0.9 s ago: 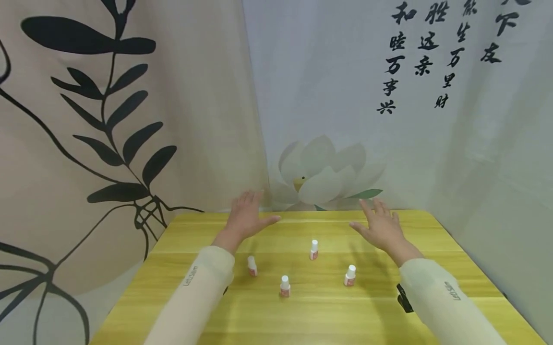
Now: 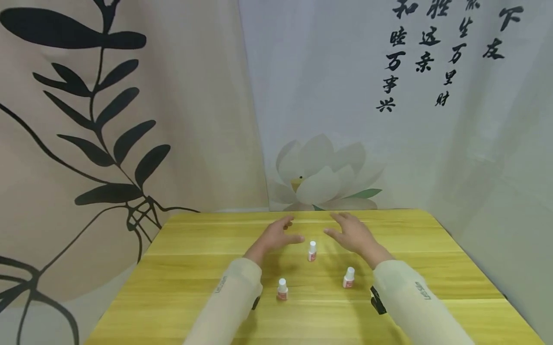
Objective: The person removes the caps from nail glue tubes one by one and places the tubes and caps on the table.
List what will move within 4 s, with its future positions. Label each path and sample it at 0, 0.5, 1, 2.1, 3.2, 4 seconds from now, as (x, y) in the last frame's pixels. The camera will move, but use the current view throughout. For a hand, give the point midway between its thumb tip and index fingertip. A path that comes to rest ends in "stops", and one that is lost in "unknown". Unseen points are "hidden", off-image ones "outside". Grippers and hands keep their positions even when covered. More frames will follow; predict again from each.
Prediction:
left hand: (294, 227) (298, 239) (301, 247) (307, 255) stops
right hand: (323, 222) (312, 229) (309, 236) (312, 242) (307, 245) (307, 244)

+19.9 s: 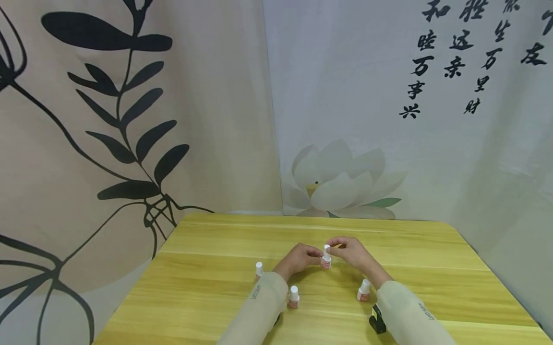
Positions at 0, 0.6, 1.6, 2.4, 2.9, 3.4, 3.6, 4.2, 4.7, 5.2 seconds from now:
white nail glue cap with brush: (327, 248) (329, 245) (332, 248) (338, 250) (341, 251) (343, 252) (344, 252) (348, 250) stops
right hand: (321, 247) (322, 243) (328, 244) (334, 248) (336, 249) (337, 250) (338, 250) (342, 248) stops

